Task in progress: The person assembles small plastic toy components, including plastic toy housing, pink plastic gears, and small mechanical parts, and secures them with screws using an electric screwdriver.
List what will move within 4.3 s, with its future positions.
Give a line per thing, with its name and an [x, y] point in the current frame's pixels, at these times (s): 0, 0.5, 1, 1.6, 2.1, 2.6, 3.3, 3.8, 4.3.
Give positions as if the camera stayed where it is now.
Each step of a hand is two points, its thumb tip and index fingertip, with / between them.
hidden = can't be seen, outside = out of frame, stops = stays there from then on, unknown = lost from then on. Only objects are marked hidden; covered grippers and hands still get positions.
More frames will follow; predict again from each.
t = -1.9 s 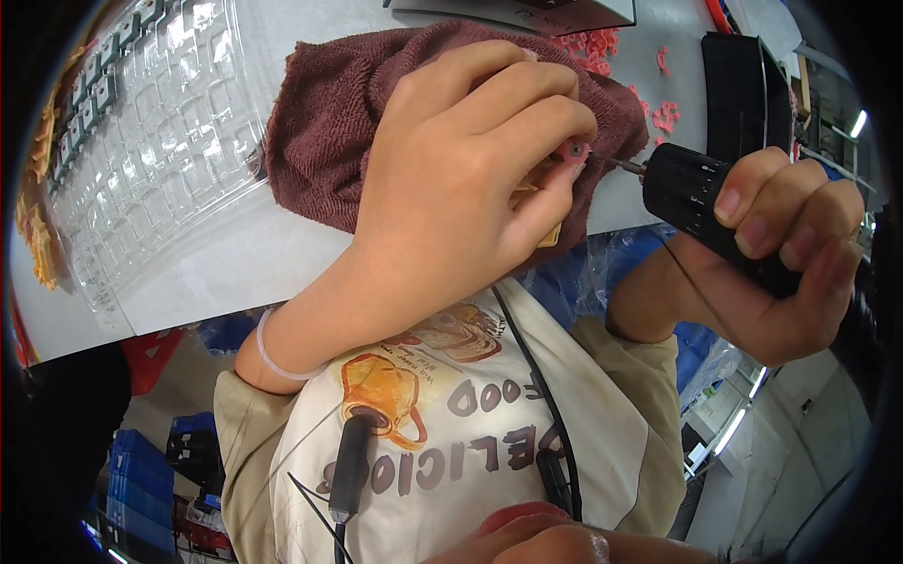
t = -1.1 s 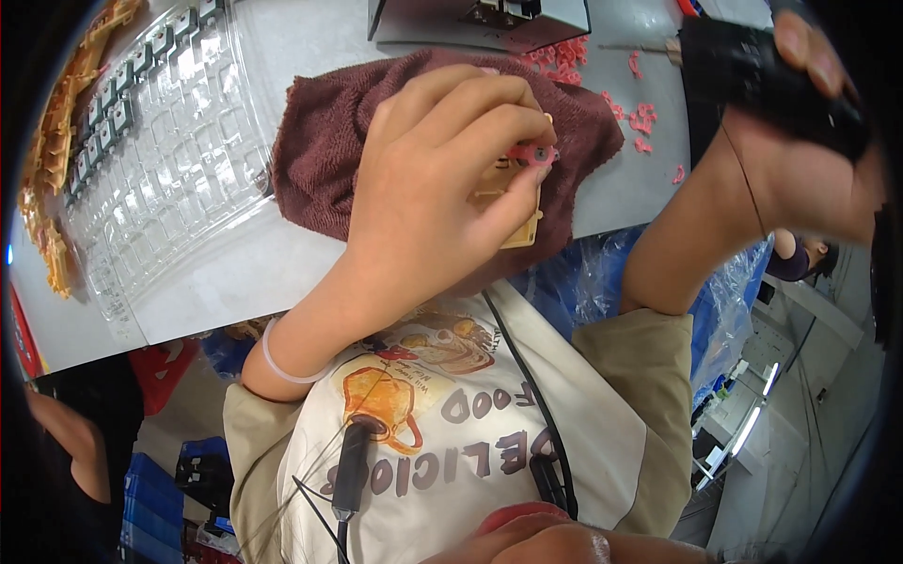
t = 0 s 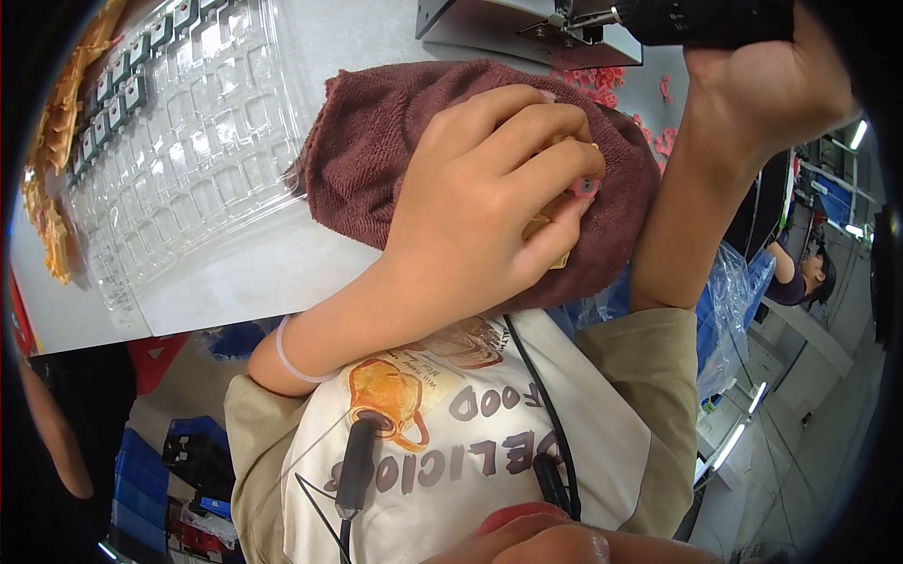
black electric screwdriver: [713, 17] [797, 194] [743, 202] [731, 220] [723, 226] [783, 217] [746, 260] [746, 238] [748, 207]
beige toy housing with pink cap: [547, 214] [549, 216] [549, 216] [550, 219] [548, 214] [545, 210] [538, 242] [303, 412] hidden
left hand: [564, 195]/[584, 172] [570, 192]/[584, 166] [572, 193]/[585, 161] [565, 195]/[589, 154] [565, 192]/[588, 156] [559, 206]/[577, 164] [530, 318]/[611, 170] [335, 489]/[316, 319] [111, 299]/[105, 261]
right hand: [811, 53]/[791, 47] [867, 252]/[851, 248] [855, 274]/[832, 273] [852, 271]/[826, 262] [841, 280]/[809, 261] [854, 299]/[841, 270] [805, 288]/[824, 233] [791, 250]/[776, 247] [779, 221]/[777, 191]

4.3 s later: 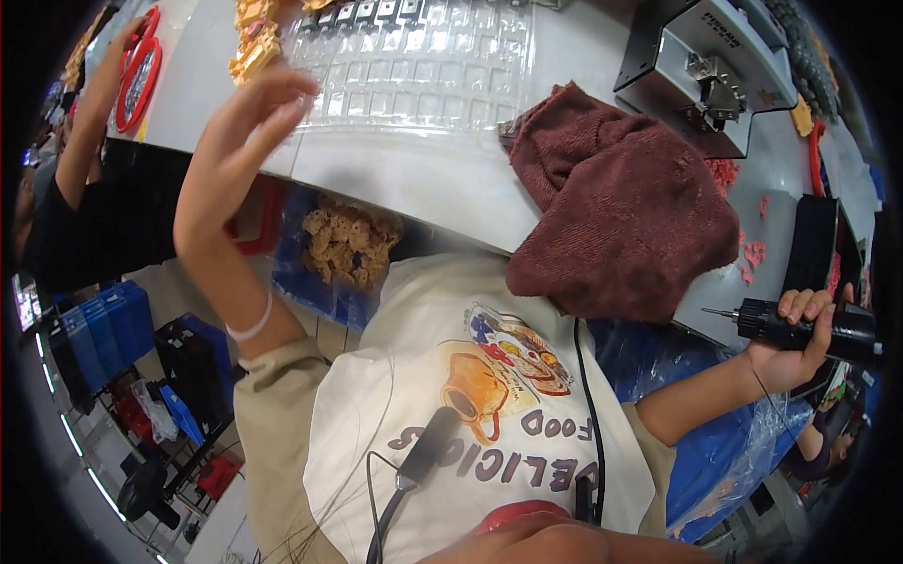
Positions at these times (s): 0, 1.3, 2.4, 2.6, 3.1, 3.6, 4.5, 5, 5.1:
black electric screwdriver: [804, 329] [732, 144] hidden hidden hidden hidden hidden hidden hidden
beige toy housing: hidden [771, 73] [676, 229] [666, 253] [649, 231] [657, 236] [667, 222] [669, 216] [676, 221]
small grey motor: hidden [401, 33] [672, 195] [684, 243] [680, 235] [676, 229] [683, 211] [688, 205] [696, 211]
small pink plastic cap: hidden hidden hidden hidden hidden hidden hidden [776, 182] [778, 209]
left hand: [307, 109]/[313, 89] [390, 44]/[407, 18] [658, 208]/[684, 167] [671, 235]/[702, 217] [604, 285]/[686, 230] [617, 286]/[700, 216] [629, 271]/[707, 193] [635, 269]/[703, 164] [638, 268]/[702, 162]
right hand: [826, 321]/[828, 297] [767, 52]/[788, 73] [691, 162]/[690, 137] [771, 231]/[777, 216] [771, 226]/[774, 211] [732, 180]/[733, 165] [752, 189]/[754, 174] [768, 185]/[774, 185] [771, 201]/[778, 194]

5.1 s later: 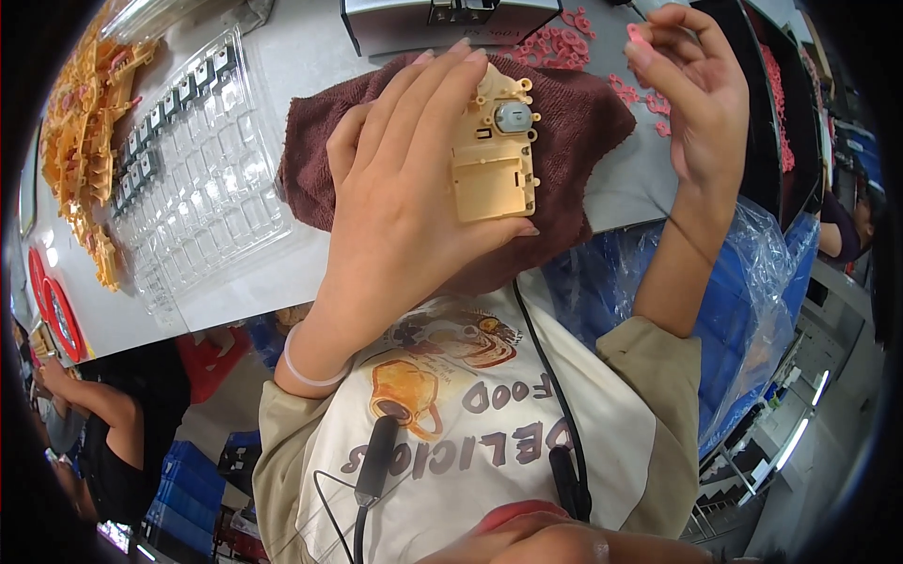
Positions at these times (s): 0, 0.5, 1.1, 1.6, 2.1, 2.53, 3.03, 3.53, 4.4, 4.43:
beige toy housing: [492, 149] [482, 152] [481, 154] [496, 148] [485, 96] [504, 100] [526, 105] stops
small grey motor: [514, 117] [500, 111] [495, 106] [508, 119] hidden hidden hidden hidden hidden hidden
small pink plastic cap: [636, 35] [496, 124] [498, 114] [508, 121] [527, 127] hidden hidden hidden hidden hidden
left hand: [495, 216]/[472, 62] [507, 223]/[478, 69] [508, 219]/[476, 68] [516, 184]/[509, 65] [511, 133]/[521, 114] [515, 139]/[521, 115] [521, 133]/[532, 112] stops
right hand: [620, 32]/[626, 17] [508, 122]/[516, 97] [491, 132]/[520, 111] outside outside unknown

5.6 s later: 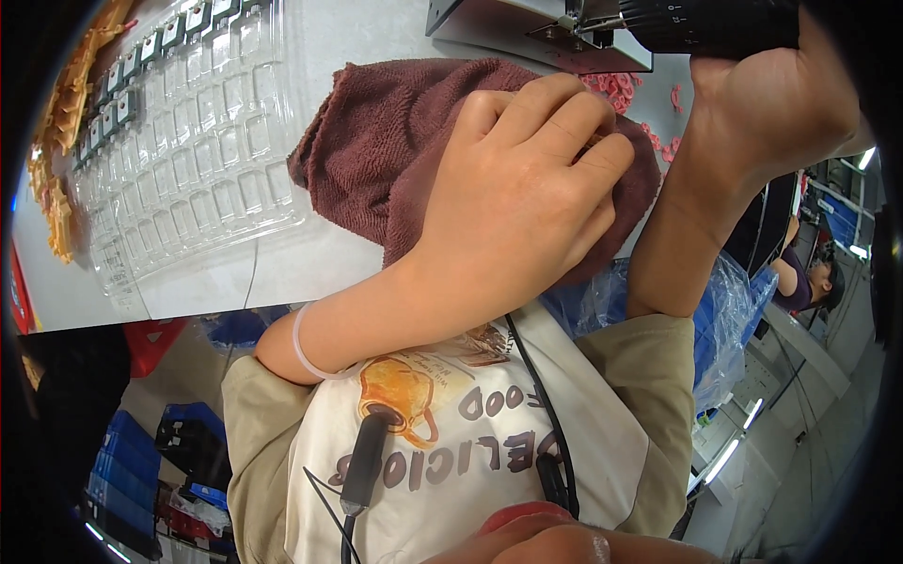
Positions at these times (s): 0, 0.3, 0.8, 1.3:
black electric screwdriver: [717, 23] [768, 63] [772, 214] [743, 214]
beige toy housing: [590, 142] [589, 145] [562, 201] [561, 198]
left hand: [593, 188]/[609, 155] [588, 184]/[616, 159] [580, 173]/[599, 150] [580, 173]/[591, 154]
right hand: [817, 56]/[798, 43] [852, 133]/[839, 123] [859, 263]/[841, 251] [845, 253]/[813, 238]

